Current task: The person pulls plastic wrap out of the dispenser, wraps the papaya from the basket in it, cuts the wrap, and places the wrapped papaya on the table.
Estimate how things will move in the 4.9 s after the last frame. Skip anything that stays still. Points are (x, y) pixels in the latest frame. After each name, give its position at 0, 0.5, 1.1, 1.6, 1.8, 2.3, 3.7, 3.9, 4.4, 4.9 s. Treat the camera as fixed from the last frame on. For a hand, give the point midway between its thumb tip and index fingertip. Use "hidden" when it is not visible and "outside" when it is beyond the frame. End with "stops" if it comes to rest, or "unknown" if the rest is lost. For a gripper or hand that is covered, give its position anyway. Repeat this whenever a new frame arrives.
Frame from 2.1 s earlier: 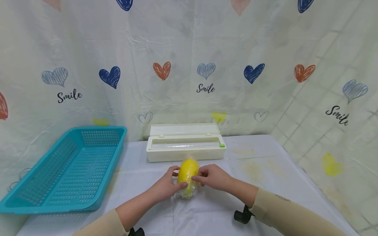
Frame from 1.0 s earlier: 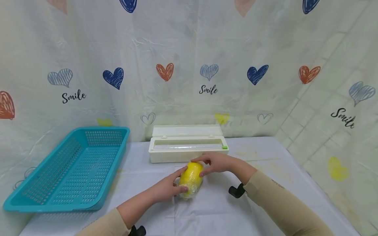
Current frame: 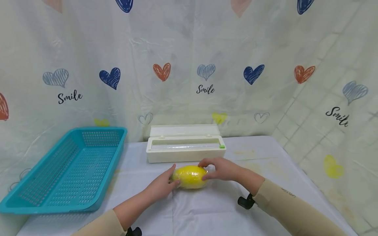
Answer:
left hand: (182, 172) (185, 173) (190, 178) (184, 175) (187, 177) (194, 174) (190, 197) (192, 197) (197, 196) (197, 190)
right hand: (206, 174) (205, 173) (205, 173) (204, 167) (202, 167) (201, 170) (207, 191) stops

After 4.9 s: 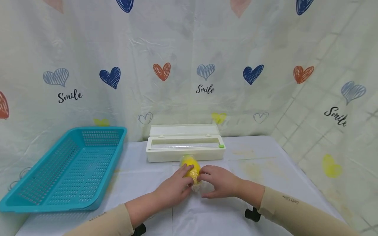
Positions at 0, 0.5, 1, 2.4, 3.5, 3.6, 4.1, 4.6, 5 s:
left hand: (197, 189) (197, 188) (195, 185) (194, 175) (199, 175) (198, 175) (193, 163) (188, 157) (184, 165)
right hand: (205, 190) (202, 188) (203, 187) (200, 180) (205, 173) (205, 172) (201, 172) (201, 175) (207, 169)

